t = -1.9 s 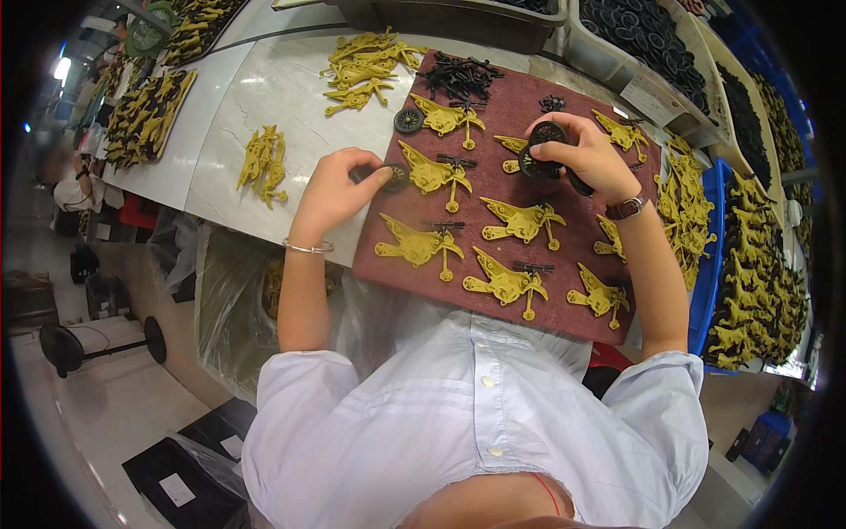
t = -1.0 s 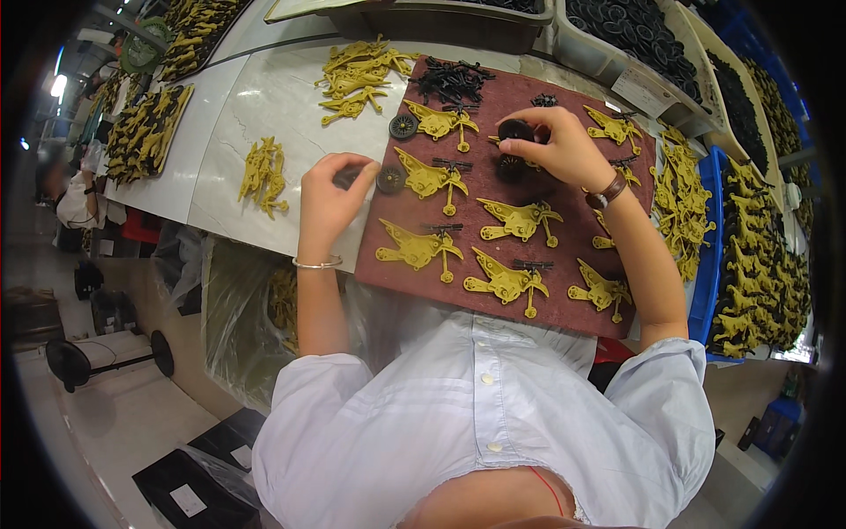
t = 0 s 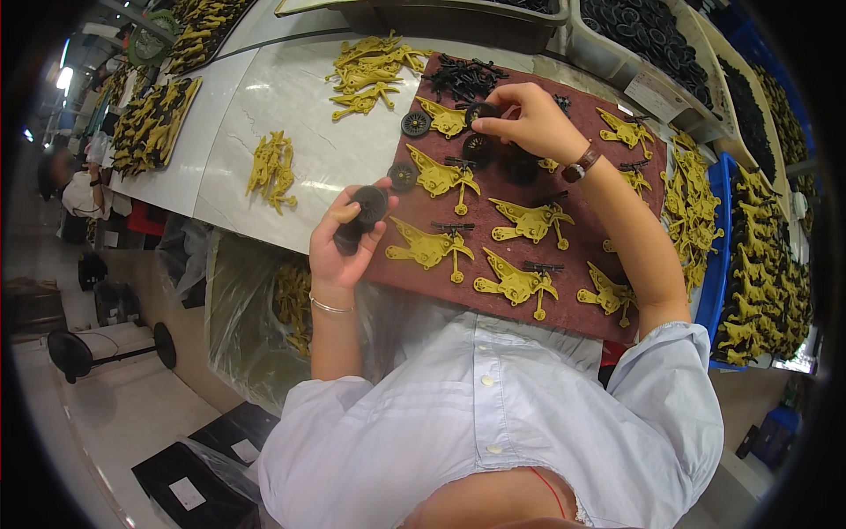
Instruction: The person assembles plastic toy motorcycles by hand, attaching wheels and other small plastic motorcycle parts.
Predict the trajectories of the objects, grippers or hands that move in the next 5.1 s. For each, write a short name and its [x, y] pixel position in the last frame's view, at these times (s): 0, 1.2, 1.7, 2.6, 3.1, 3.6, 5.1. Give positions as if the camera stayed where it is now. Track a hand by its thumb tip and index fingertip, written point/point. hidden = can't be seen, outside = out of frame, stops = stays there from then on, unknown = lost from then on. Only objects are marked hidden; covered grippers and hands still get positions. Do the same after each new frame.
black toy wheel: [481, 118] [480, 122] [472, 128] [471, 128] [477, 145] stops
black toy wheel: hidden hidden hidden hidden [519, 137] [524, 159] [461, 203]
black toy wheel: [369, 204] [370, 224] [382, 252] [384, 250] [383, 251] [389, 251] hidden
left hand: [350, 206]/[366, 189] [361, 219]/[365, 210] [383, 254]/[379, 246] [385, 248]/[379, 233] [381, 247]/[376, 233] [383, 252]/[377, 234] [407, 284]/[418, 245]
right hand: [479, 129]/[490, 119] [482, 136]/[487, 119] [471, 141]/[475, 121] [468, 130]/[477, 117] [519, 140]/[524, 136] [523, 160]/[532, 151] [462, 204]/[460, 186]

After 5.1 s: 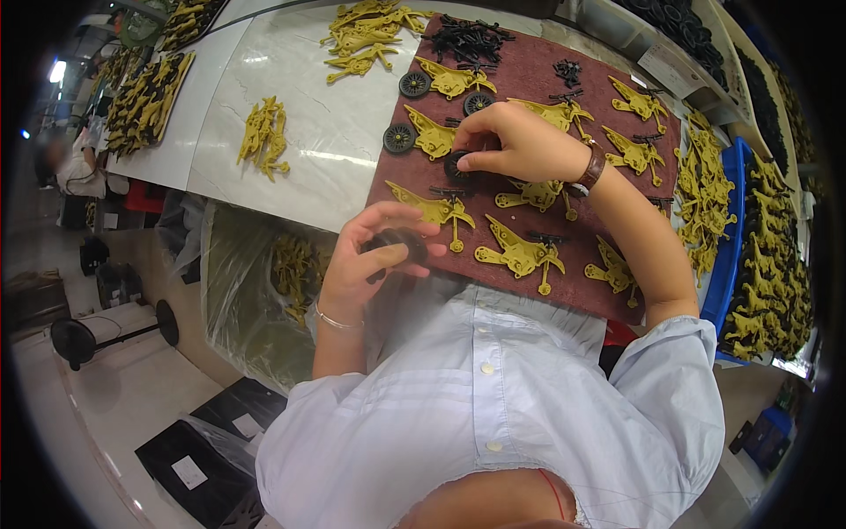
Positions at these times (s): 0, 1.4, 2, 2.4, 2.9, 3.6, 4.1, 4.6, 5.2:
black toy wheel: [403, 247] [418, 234] [437, 237] [455, 246] hidden hidden hidden hidden hidden
black toy wheel: hidden hidden hidden [423, 273] [477, 255] [491, 252] stops
black toy wheel: hidden hidden hidden hidden hidden hidden [605, 308] [549, 287] [552, 285]
left hand: [402, 252]/[415, 211] [405, 252]/[407, 241] [408, 275]/[409, 259] [425, 273]/[426, 253] [467, 255]/[468, 237] [484, 249]/[486, 234] [486, 235]/[491, 218] [479, 256]/[480, 228] [493, 253]/[494, 233]
right hand: [463, 168]/[461, 149] [475, 172]/[476, 162] [446, 228]/[448, 209] [459, 232]/[466, 220] [537, 280]/[540, 254] [578, 270]/[592, 266] [620, 312]/[620, 292] [551, 287]/[556, 268] [571, 283]/[586, 272]

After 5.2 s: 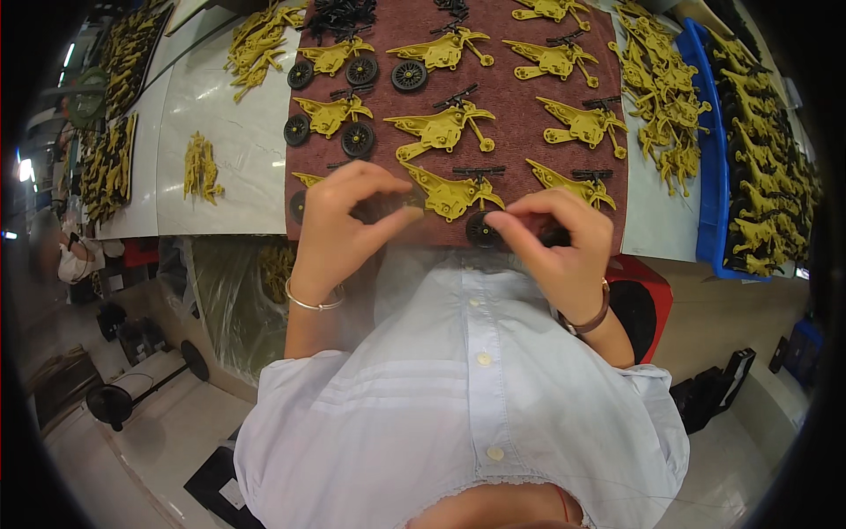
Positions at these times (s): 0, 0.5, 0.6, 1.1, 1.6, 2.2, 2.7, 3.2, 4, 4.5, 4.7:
black toy wheel: hidden [605, 177] [607, 173] [532, 209] stops
black toy wheel: hidden [638, 212] [628, 215] [574, 218] [581, 195] [603, 194] [623, 194] [605, 235] [601, 236] stops
black toy wheel: hidden [364, 128] [370, 127] [367, 136] [391, 118] [393, 127] [408, 128] hidden hidden [408, 129] [408, 129]
black toy wheel: hidden [348, 127] [353, 117] [362, 119] [370, 122] [356, 126] [374, 123] [448, 117] [492, 136] stops
black toy wheel: hidden [322, 194] [331, 192] [341, 194] hidden hidden hidden [407, 124] [428, 87] [442, 65] [448, 56]
left hand: [409, 210]/[402, 189] [321, 144]/[350, 97] [345, 146]/[361, 93] [356, 131]/[368, 98] [401, 127]/[398, 109] [391, 126]/[381, 120] [402, 126]/[396, 113] [453, 130]/[466, 103] [492, 134]/[502, 117] [467, 53]/[468, 74] [436, 27]/[462, 23]
right hand: [500, 222]/[516, 205] [645, 173]/[609, 143] [629, 174]/[601, 135] [527, 228]/[533, 191] [534, 186]/[544, 162] [489, 137]/[509, 134] [619, 183]/[619, 156] [597, 240]/[613, 210] [599, 233]/[614, 219] [608, 220]/[624, 208] [617, 214]/[632, 203]

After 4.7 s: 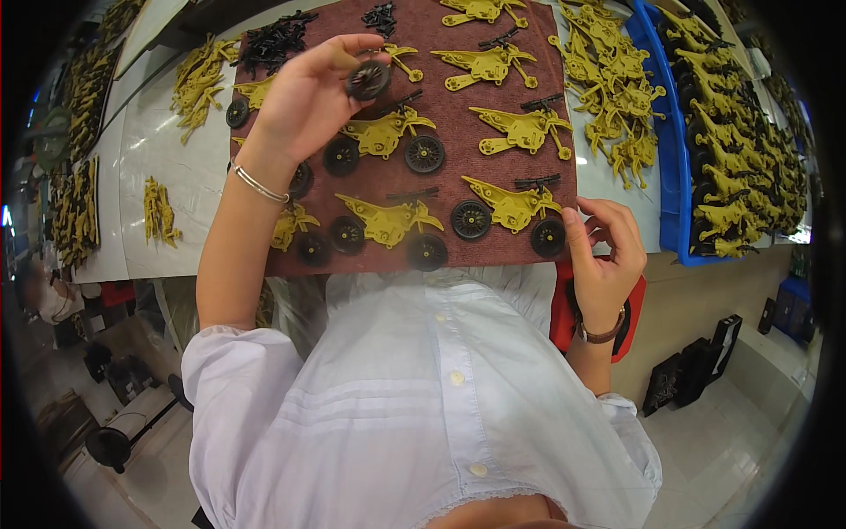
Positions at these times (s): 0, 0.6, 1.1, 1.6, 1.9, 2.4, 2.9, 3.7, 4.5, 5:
black toy wheel: [369, 79] [418, 74] stops
black toy wheel: hidden hidden hidden hidden hidden hidden hidden outside [450, 24] hidden
black toy wheel: hidden hidden hidden hidden hidden hidden hidden [531, 1] [523, 27] [519, 24]
left hand: [355, 51]/[384, 41] [411, 69]/[415, 52] [246, 161]/[119, 164] [155, 249]/[43, 316] [116, 271]/[36, 321] unknown
right hand: [565, 215]/[581, 202] [566, 218]/[578, 206] [560, 111]/[574, 93] outside outside outside unknown

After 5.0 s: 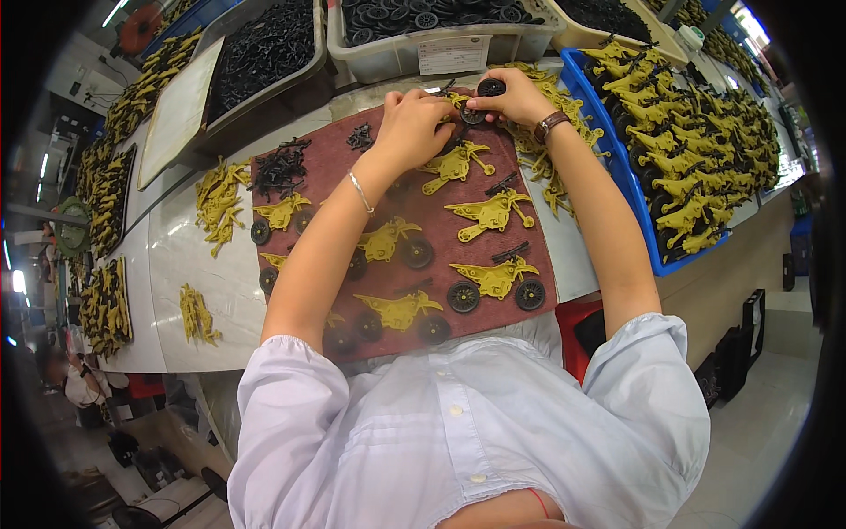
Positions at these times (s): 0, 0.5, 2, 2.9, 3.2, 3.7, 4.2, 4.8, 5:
black toy wheel: hidden [467, 91] [429, 174] [443, 171] [430, 180] stops
black toy wheel: [492, 90] [481, 88] [490, 162] stops
left hand: [447, 130]/[453, 118] [460, 99]/[461, 92] [446, 179]/[441, 157] [458, 179]/[450, 164] [425, 160]/[429, 141] [466, 209]/[465, 168] [471, 216]/[464, 166] stops
right hand: [467, 107]/[478, 99] [463, 100]/[459, 93] [492, 153]/[493, 147] [465, 129]/[461, 120] [465, 139]/[461, 132] [471, 138]/[468, 133] [484, 153]/[470, 143] [485, 151]/[473, 141] [479, 144]/[472, 137]

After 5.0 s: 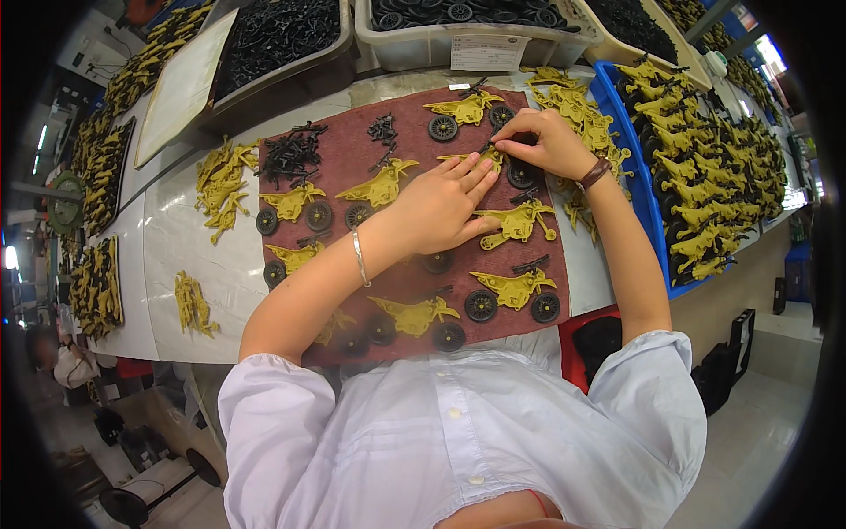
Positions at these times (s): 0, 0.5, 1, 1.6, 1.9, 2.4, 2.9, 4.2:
black toy wheel: hidden hidden hidden hidden hidden hidden [428, 74] [484, 242]
black toy wheel: hidden hidden hidden hidden hidden hidden [447, 75] [551, 232]
left hand: [492, 224]/[489, 176] [493, 223]/[489, 173] [493, 226]/[490, 171] [499, 226]/[496, 171] [494, 216]/[492, 170] [492, 218]/[494, 179] [421, 75]/[424, 62] [482, 238]/[480, 229]
right hand: [505, 149]/[499, 141] [524, 157]/[505, 142] [526, 159]/[501, 143] [508, 11]/[518, 3] [498, 25]/[509, 19] [500, 16]/[503, 10] [447, 102]/[443, 88] [554, 226]/[555, 216]

